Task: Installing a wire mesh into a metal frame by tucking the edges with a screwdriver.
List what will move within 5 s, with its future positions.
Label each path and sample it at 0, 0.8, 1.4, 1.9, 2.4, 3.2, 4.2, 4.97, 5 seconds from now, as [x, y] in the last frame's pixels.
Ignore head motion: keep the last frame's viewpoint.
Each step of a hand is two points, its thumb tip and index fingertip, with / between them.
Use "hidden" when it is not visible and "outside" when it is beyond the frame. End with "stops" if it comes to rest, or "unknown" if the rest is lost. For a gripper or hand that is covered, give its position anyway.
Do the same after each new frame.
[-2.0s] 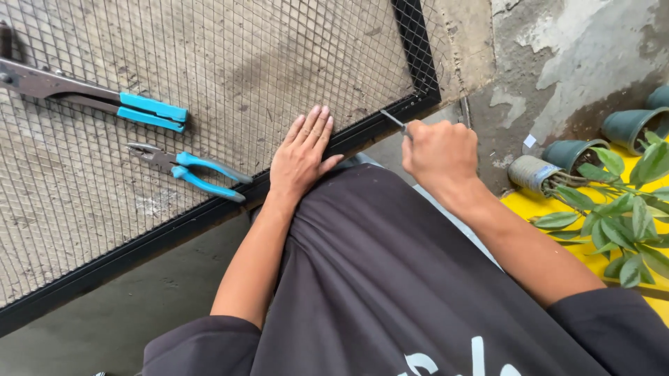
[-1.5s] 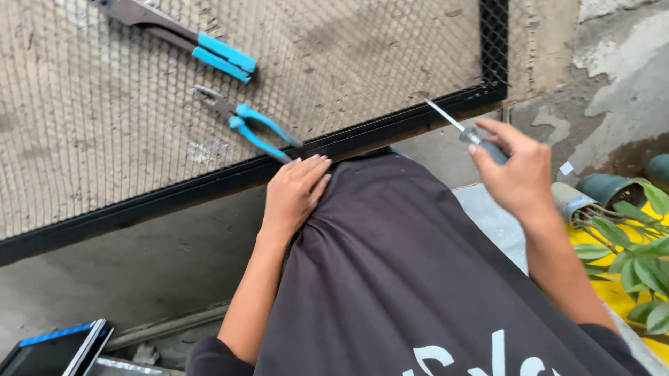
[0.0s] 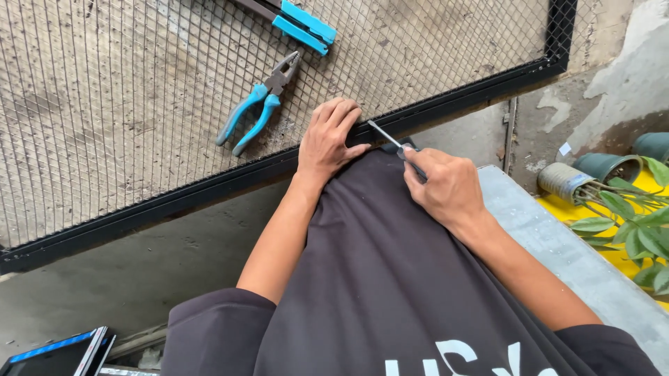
screwdriver with grey handle: [402, 149] [411, 155] [410, 151] [411, 150] [408, 128] [395, 142] [412, 128] [429, 140] [427, 138]
left hand: [372, 145]/[359, 111] [369, 139]/[362, 123] [377, 141]/[375, 121] [378, 138]/[375, 122] [379, 142]/[375, 123] [382, 137]/[374, 122] [380, 138]/[382, 115] [383, 138]/[389, 115] [383, 138]/[389, 115]
right hand: [405, 161]/[408, 157] [416, 164]/[416, 157] [412, 160]/[414, 158] [412, 160]/[414, 161] [417, 130]/[417, 130] [394, 158]/[401, 156] [415, 131]/[425, 137] [432, 148]/[434, 148] [431, 148]/[433, 148]

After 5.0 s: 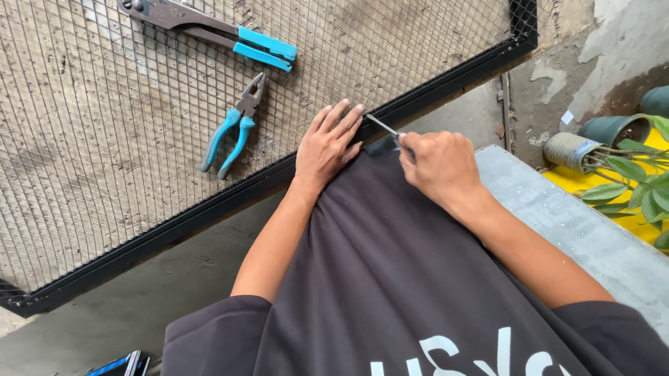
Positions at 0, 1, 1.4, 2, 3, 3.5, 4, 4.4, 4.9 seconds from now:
screwdriver with grey handle: [398, 137] [404, 130] [431, 119] [408, 125] [414, 117] [433, 83] [401, 138] [307, 200] [281, 200]
left hand: [361, 141]/[361, 117] [370, 137]/[369, 112] [370, 136]/[371, 111] [373, 134]/[375, 111] [375, 140]/[370, 110] [367, 138]/[367, 117] [291, 193]/[288, 171] [216, 196]/[209, 203] [264, 188]/[255, 172]
right hand: [402, 146]/[406, 145] [410, 141]/[410, 141] [442, 126]/[441, 121] [414, 136]/[413, 134] [419, 122]/[423, 113] [434, 80]/[432, 70] [409, 135]/[409, 119] [313, 211]/[310, 203] [285, 208]/[289, 203]

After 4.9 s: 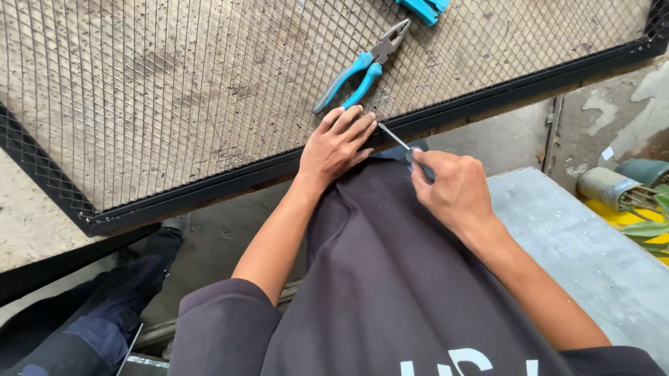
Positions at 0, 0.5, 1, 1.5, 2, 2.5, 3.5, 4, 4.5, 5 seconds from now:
screwdriver with grey handle: [410, 153] [411, 134] [417, 148] [421, 131] [434, 141] [426, 140] [429, 131] [460, 134] [443, 124] [503, 130]
left hand: [374, 145]/[375, 124] [374, 145]/[377, 124] [380, 143]/[383, 120] [381, 143]/[385, 121] [394, 142]/[397, 116] [397, 141]/[394, 117] [401, 139]/[404, 111] [408, 138]/[417, 108] [411, 136]/[416, 107] [379, 150]/[376, 131]
right hand: [413, 161]/[416, 157] [420, 136]/[421, 137] [422, 156]/[423, 154] [430, 131]/[428, 132] [442, 146]/[441, 143] [429, 151]/[430, 153] [432, 138]/[435, 142] [468, 141]/[467, 138] [447, 128]/[449, 130] [511, 137]/[508, 132]

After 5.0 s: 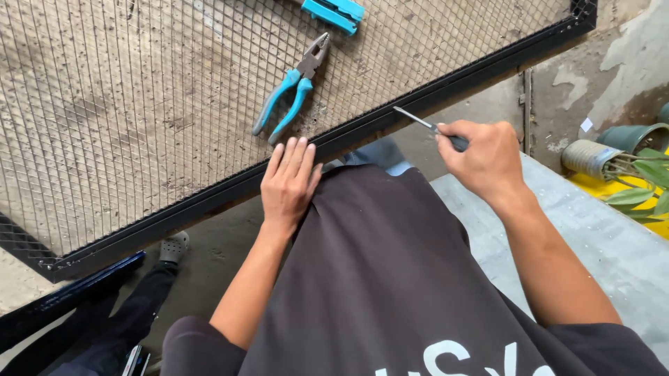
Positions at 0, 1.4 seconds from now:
screwdriver with grey handle: [435, 129] [401, 118]
left hand: [321, 163]/[313, 146] [376, 132]/[375, 109]
right hand: [443, 136]/[441, 131] [405, 126]/[413, 127]

